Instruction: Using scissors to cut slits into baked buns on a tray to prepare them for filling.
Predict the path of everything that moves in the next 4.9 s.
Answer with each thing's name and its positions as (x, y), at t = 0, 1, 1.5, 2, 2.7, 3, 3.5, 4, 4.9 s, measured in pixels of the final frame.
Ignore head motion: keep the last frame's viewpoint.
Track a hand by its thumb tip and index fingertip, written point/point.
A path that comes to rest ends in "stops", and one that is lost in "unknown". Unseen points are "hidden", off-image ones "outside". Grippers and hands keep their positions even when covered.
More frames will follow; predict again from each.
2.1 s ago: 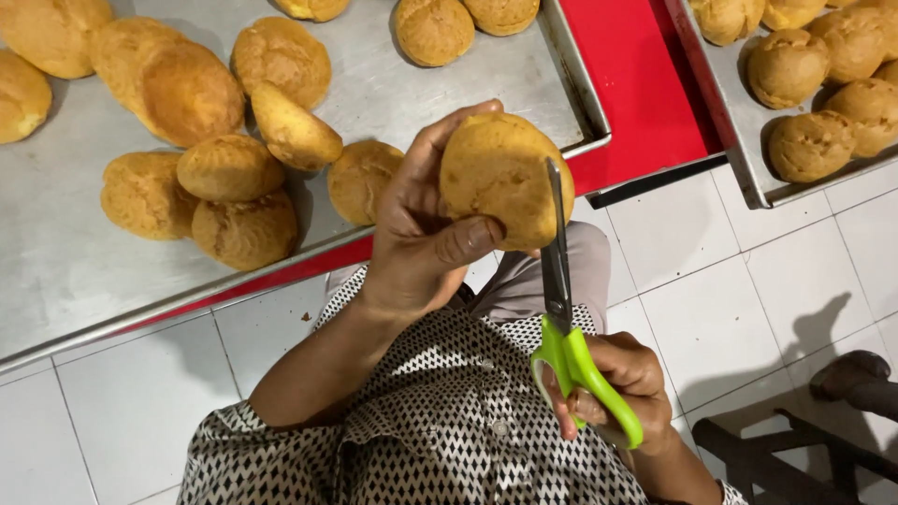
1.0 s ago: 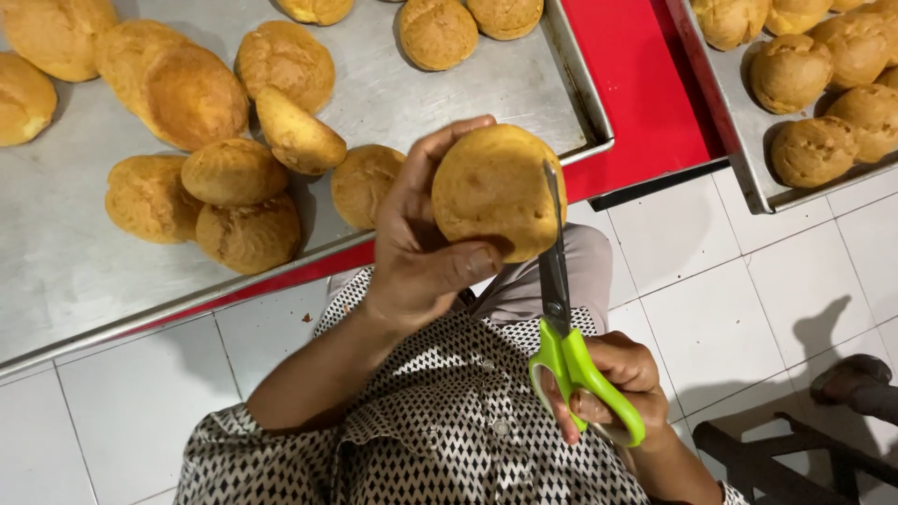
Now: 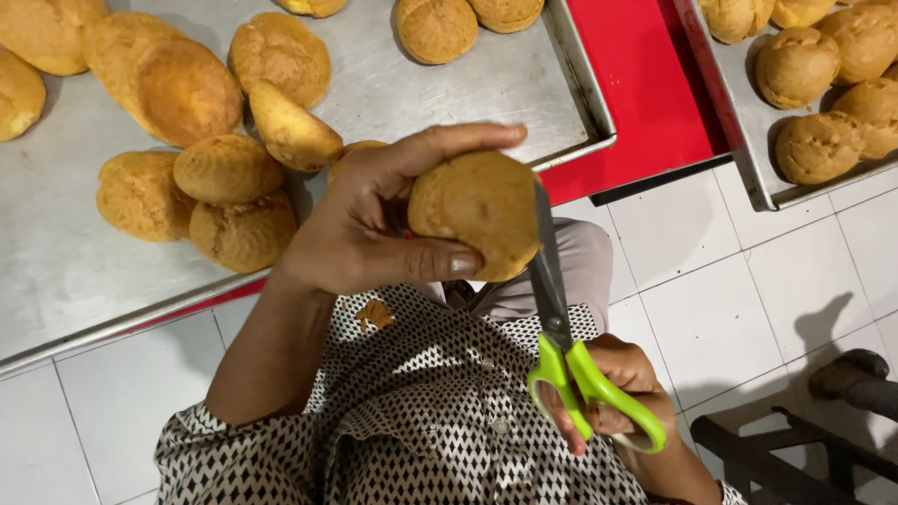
green-handled scissors: (561, 337) (573, 340) (563, 336) (586, 310) (553, 342) (552, 353) (560, 348) (557, 357) (569, 375)
golden baked bun: (476, 215) (477, 199) (470, 201) (499, 205) (436, 209) (451, 244) (477, 210) (465, 235) (422, 187)
left hand: (477, 270)/(507, 134) (450, 256)/(478, 127) (454, 263)/(493, 118) (504, 282)/(484, 112) (414, 236)/(447, 130) (413, 269)/(491, 176) (428, 243)/(479, 144) (446, 251)/(487, 155) (384, 127)/(438, 132)
right hand: (591, 422)/(567, 412) (617, 432)/(598, 423) (593, 416)/(571, 409) (637, 384)/(608, 369) (578, 431)/(553, 412) (585, 444)/(554, 424) (577, 429)/(564, 411) (579, 438)/(559, 420) (600, 459)/(587, 437)

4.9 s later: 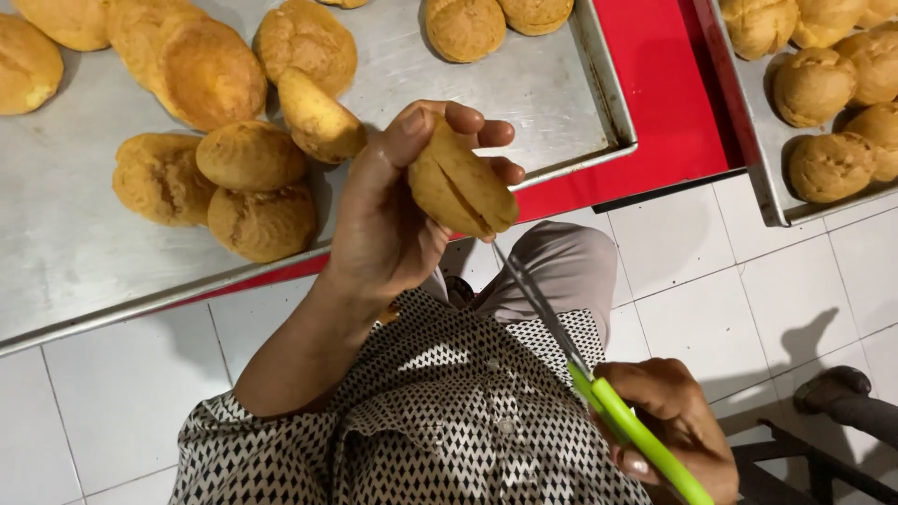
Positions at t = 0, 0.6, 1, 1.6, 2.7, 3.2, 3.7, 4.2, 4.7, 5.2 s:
green-handled scissors: (586, 376) (594, 362) (582, 346) (595, 341) (682, 311) (657, 305) (653, 296) (625, 312) (586, 370) (577, 357)
golden baked bun: (462, 180) (477, 195) (508, 208) (530, 188) (561, 84) (565, 65) stops
golden baked bun: (321, 116) (321, 116) (321, 116) (321, 116) (321, 116) (321, 116) (321, 116) (415, 138) (441, 151) (457, 164)
left hand: (422, 117)/(475, 126) (454, 148)/(510, 133) (508, 185)/(525, 144) (485, 153)/(483, 138) (585, 48)/(548, 52) (536, 98)/(534, 35) (393, 209)/(425, 177) (419, 180)/(428, 95) (476, 207)/(420, 65) (491, 212)/(436, 73)
right hand: (619, 460)/(602, 438) (629, 453)/(622, 433) (601, 424)/(603, 420) (621, 424)/(612, 424) (695, 384)/(672, 377) (672, 377)/(646, 359) (669, 370)/(641, 348) (650, 392)/(610, 364) (630, 465)/(608, 448) (621, 452)/(590, 435)

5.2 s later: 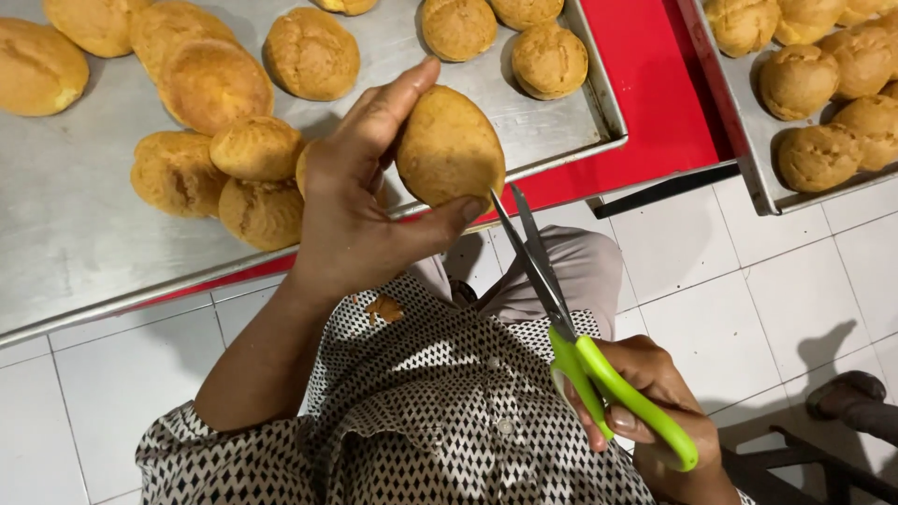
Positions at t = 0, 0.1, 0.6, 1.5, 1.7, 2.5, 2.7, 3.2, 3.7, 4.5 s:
green-handled scissors: (570, 337) (570, 336) (558, 321) (565, 325) stops
golden baked bun: (450, 149) (456, 151) (482, 169) (492, 159) (511, 182) (505, 173) (504, 178) (504, 181) (487, 169) (514, 179)
left hand: (484, 196)/(429, 64) (487, 199)/(435, 67) (508, 217)/(475, 83) (525, 227)/(467, 93) (534, 247)/(504, 112) (516, 228)/(468, 112) (513, 234)/(483, 110) (511, 242)/(498, 103) (493, 207)/(463, 109) (493, 248)/(482, 102)
right hand: (612, 423)/(585, 414) (611, 421)/(583, 412) (579, 395)/(560, 394) (594, 410)/(556, 391) (601, 405)/(556, 373) (592, 397)/(559, 381) (601, 406)/(564, 388) (581, 393)/(560, 384) (587, 405)/(553, 383) (583, 399)/(562, 386)

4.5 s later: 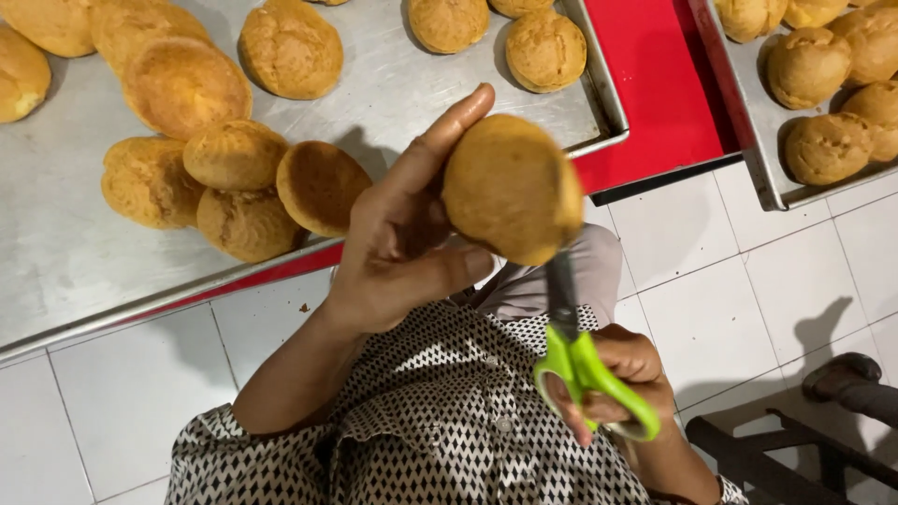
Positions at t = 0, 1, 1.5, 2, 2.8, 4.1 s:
green-handled scissors: (565, 330) (555, 325) (564, 348) (564, 338) (612, 316) (590, 309)
golden baked bun: (511, 189) (514, 211) (476, 184) (501, 206) (526, 205) (519, 208)
left hand: (490, 260)/(476, 102) (511, 249)/(518, 127) (513, 248)/(462, 97) (512, 269)/(494, 123) (490, 273)/(479, 140) (501, 277)/(483, 150)
right hand: (585, 409)/(563, 396) (564, 404)/(547, 388) (591, 443)/(554, 407) (585, 430)/(557, 410) (661, 404)/(604, 410) (604, 398)/(580, 396)

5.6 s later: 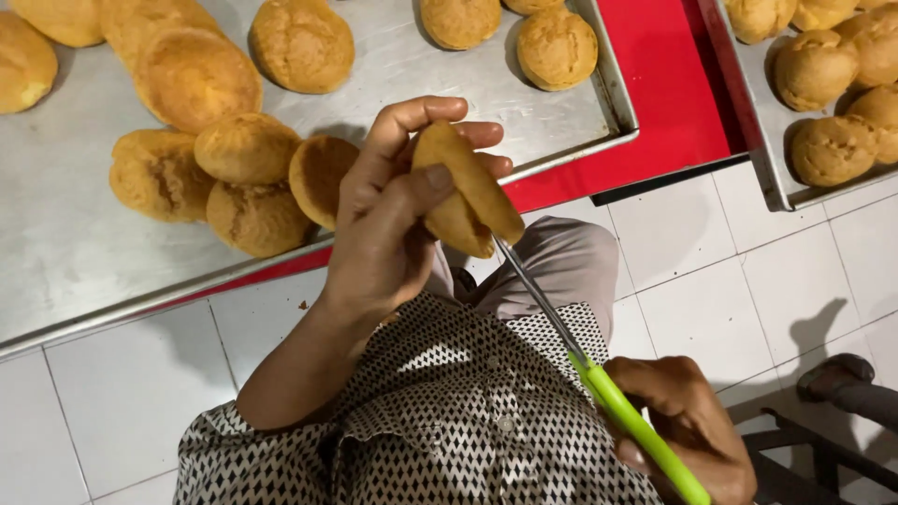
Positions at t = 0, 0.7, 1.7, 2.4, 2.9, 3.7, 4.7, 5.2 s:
green-handled scissors: (586, 365) (584, 321) (668, 302) (686, 284) (690, 274) (671, 272) (683, 265) (705, 239)
golden baked bun: (464, 189) (513, 194) (485, 77) (572, 119) (595, 104) stops
left hand: (449, 170)/(460, 115) (489, 173)/(514, 119) (501, 28)/(466, 60) (587, 109)/(550, 115) (519, 91)/(551, 46) (501, 68)/(571, 40) (510, 99)/(564, 7) (365, 251)/(385, 153)
right hand: (618, 449)/(617, 436) (620, 409)/(612, 407) (689, 380)/(685, 386) (706, 355)/(696, 358) (698, 344)/(680, 335) (682, 336)/(669, 333) (689, 330)/(671, 320) (714, 309)/(695, 311)

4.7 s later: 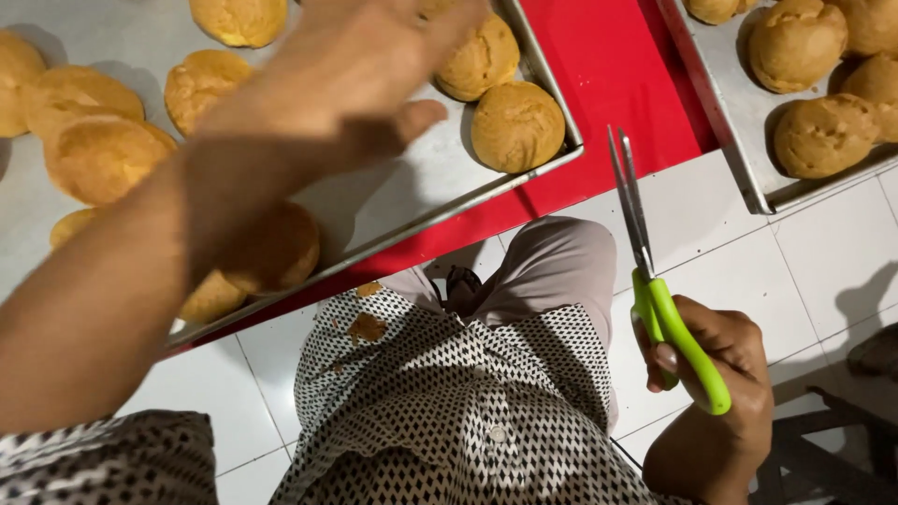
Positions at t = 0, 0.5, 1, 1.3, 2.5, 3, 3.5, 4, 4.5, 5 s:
green-handled scissors: (650, 278) (665, 252) (738, 204) (881, 218) (671, 286) (565, 315) (497, 369) (494, 374) (493, 374) (495, 362)
golden bun with dark base: (271, 247) (271, 247) (286, 233) (242, 230) (242, 230) (273, 192) (244, 211) (297, 230) (293, 286) (304, 318)
left hand: (434, 122)/(476, 16) (314, 289)/(327, 185) (314, 268)/(314, 176) (664, 355)/(667, 226) (458, 304)/(505, 254) (335, 205)/(317, 106) (178, 110)/(274, 86) (255, 110)/(289, 121) (305, 152)/(337, 148) (287, 182)/(383, 144)
right hand: (657, 350)/(641, 338) (675, 332)/(659, 332) (728, 290)/(686, 273) (818, 331)/(807, 278) (665, 385)/(638, 339) (592, 407)/(561, 365) (540, 461)/(507, 443) (535, 471)/(494, 442) (530, 469)/(487, 440) (522, 454)/(497, 432)

